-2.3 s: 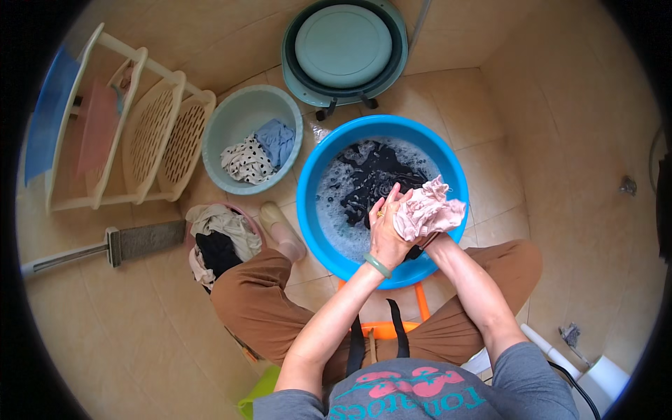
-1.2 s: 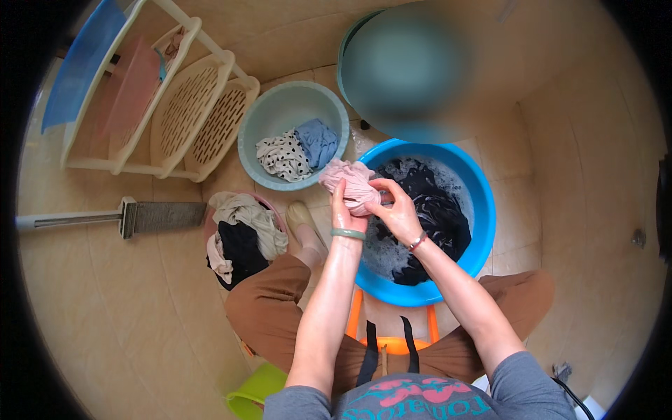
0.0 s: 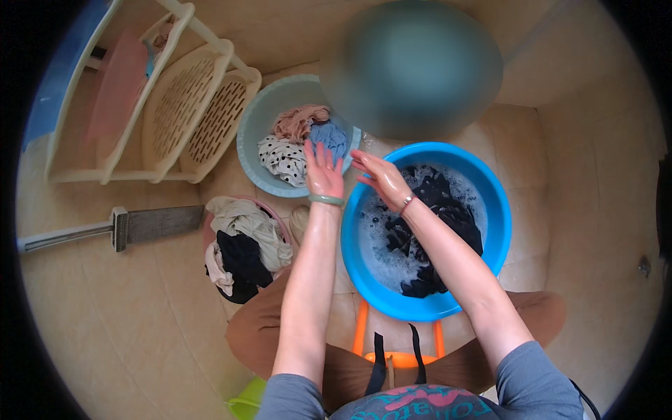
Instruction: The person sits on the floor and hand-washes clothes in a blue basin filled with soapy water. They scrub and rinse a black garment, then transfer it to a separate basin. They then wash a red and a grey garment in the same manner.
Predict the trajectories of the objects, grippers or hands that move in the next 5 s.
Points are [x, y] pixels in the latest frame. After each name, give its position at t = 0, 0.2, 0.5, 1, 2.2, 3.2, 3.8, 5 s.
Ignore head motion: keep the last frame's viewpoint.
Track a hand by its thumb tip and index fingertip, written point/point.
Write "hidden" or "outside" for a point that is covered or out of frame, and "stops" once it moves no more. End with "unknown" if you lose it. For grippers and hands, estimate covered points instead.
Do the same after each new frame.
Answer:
black garment: [439, 226] [439, 226] [438, 226] [431, 224] [459, 224] [435, 233] [395, 233] [442, 247]
left hand: [305, 148]/[306, 140] [380, 181]/[372, 170] [429, 247]/[426, 222] [409, 239]/[405, 234] [415, 224]/[419, 228] [385, 242]/[395, 236] [429, 254]/[433, 249] [422, 229]/[428, 244]
right hand: [364, 157]/[354, 151] [425, 210]/[429, 186] [438, 252]/[452, 220] [429, 236]/[429, 237] [424, 250]/[423, 253] [436, 249]/[441, 238] [435, 233]/[443, 221] [438, 252]/[438, 254]

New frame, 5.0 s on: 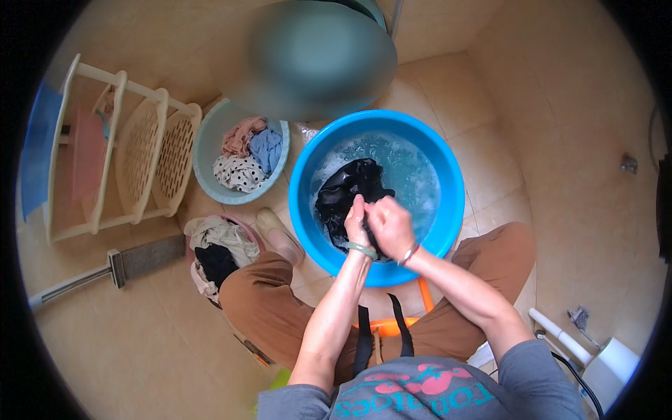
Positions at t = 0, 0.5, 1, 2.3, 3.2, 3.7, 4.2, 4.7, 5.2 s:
black garment: [352, 202] [351, 199] [361, 206] [364, 211] [364, 209] [366, 212] [372, 206] [374, 209] [372, 219]
left hand: [355, 195]/[366, 208] [355, 201]/[365, 209] [415, 223]/[411, 226] [373, 209]/[384, 216] [376, 210]/[389, 215] [386, 198]/[389, 216] [401, 228]/[405, 226] [356, 207]/[359, 206] [385, 208]/[392, 214]
right hand: [369, 211]/[372, 214] [365, 217]/[367, 222] [397, 190]/[403, 187] [387, 193]/[391, 204] [391, 192]/[394, 202] [406, 179]/[393, 196] [413, 154]/[407, 167] [405, 185]/[401, 185] [399, 192]/[400, 202]

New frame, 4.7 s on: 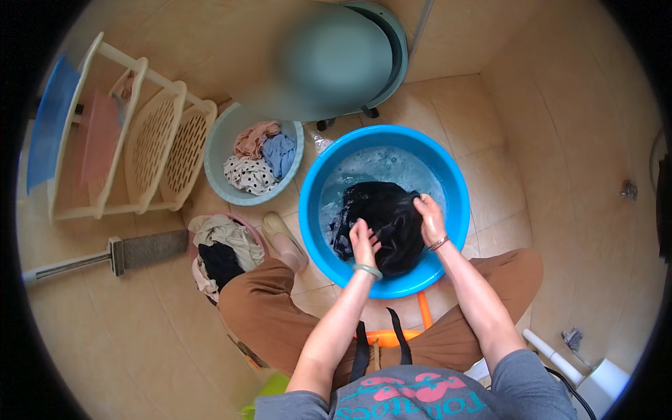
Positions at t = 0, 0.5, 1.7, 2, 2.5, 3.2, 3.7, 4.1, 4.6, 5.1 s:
black garment: [382, 223] [379, 231] [387, 220] [389, 217] [394, 216] [398, 218] [415, 220] [392, 233] [397, 213] [388, 215]
left hand: [365, 219]/[367, 218] [392, 223]/[398, 228] [415, 262]/[410, 256] [394, 231]/[387, 236] [380, 205]/[379, 205] [387, 177]/[394, 179] [385, 224]/[383, 197] [376, 200]/[383, 197] [369, 203]/[372, 212] [370, 211]/[369, 219]
right hand: [414, 201]/[410, 201] [407, 207]/[407, 217] [421, 185]/[415, 178] [429, 192]/[420, 196] [446, 255]/[436, 254] [424, 205]/[410, 194] [465, 192]/[424, 185] [396, 286]/[421, 283] [432, 209]/[424, 206] [408, 210]/[408, 194]

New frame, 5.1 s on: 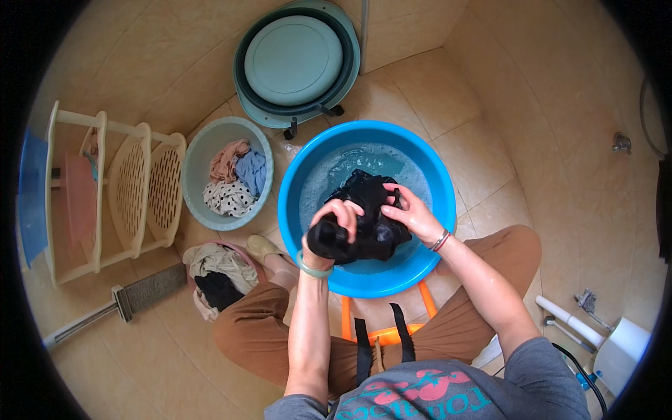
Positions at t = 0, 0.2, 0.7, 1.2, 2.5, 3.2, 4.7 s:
black garment: [362, 218] [370, 222] [378, 210] [366, 217] [350, 223] [369, 212] [371, 214]
left hand: [335, 223]/[339, 229] [408, 269]/[416, 257] [414, 256]/[422, 233] [355, 214]/[353, 206] [339, 200]/[354, 213] [358, 230]/[363, 219] [302, 207]/[301, 188]
right hand: [385, 207]/[384, 189] [401, 193]/[393, 191] [448, 163]/[440, 159] [370, 267]/[360, 256] [380, 230]/[366, 225] [400, 189]/[394, 185] [433, 181]/[446, 195]

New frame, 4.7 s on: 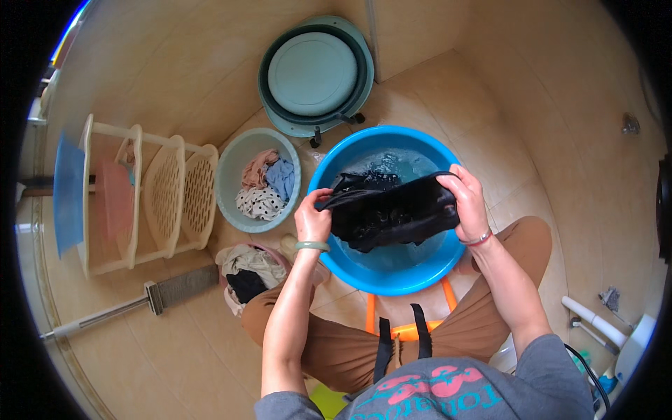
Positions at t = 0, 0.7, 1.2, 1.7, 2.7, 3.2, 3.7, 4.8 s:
left hand: [327, 207]/[327, 190] [337, 201]/[347, 202] [389, 240]/[395, 223] [324, 198]/[328, 183] [404, 243]/[403, 233] [386, 272]/[398, 240] [376, 249]/[376, 220] [438, 330]/[447, 311]
right hand: [441, 176]/[454, 189] [417, 188]/[413, 173] [398, 220]/[394, 191] [451, 188]/[431, 187] [381, 289]/[369, 296] [402, 217]/[413, 211] [428, 179]/[427, 181] [417, 192]/[383, 200]

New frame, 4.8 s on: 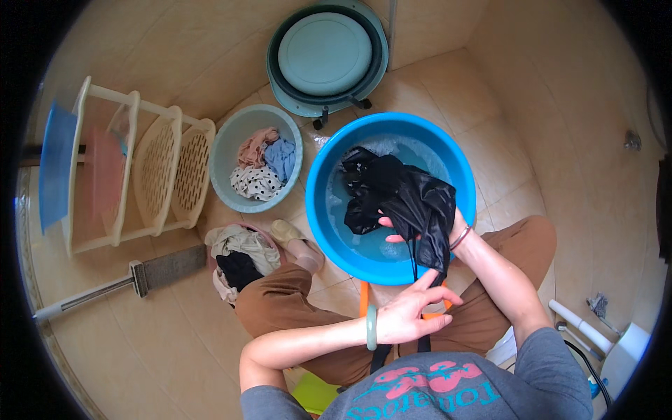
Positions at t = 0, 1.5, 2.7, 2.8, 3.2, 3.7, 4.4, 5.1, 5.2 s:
black garment: [402, 202] [383, 185] [384, 189] [383, 188] [386, 190] [385, 191] [384, 193] [397, 199] [398, 198]
left hand: [448, 320]/[457, 301] [373, 190]/[379, 193] [374, 209]/[382, 209] [378, 205]/[383, 207] [378, 208]/[385, 209] [380, 208]/[387, 208] [365, 205]/[377, 205] [436, 234]/[430, 206] [437, 248]/[440, 214]
right hand: [429, 179]/[393, 185] [387, 204]/[392, 205] [393, 192]/[398, 201] [393, 192]/[398, 198] [391, 190]/[396, 196] [396, 184]/[400, 193] [369, 229]/[373, 228] [432, 185]/[414, 188] [432, 175]/[410, 179]

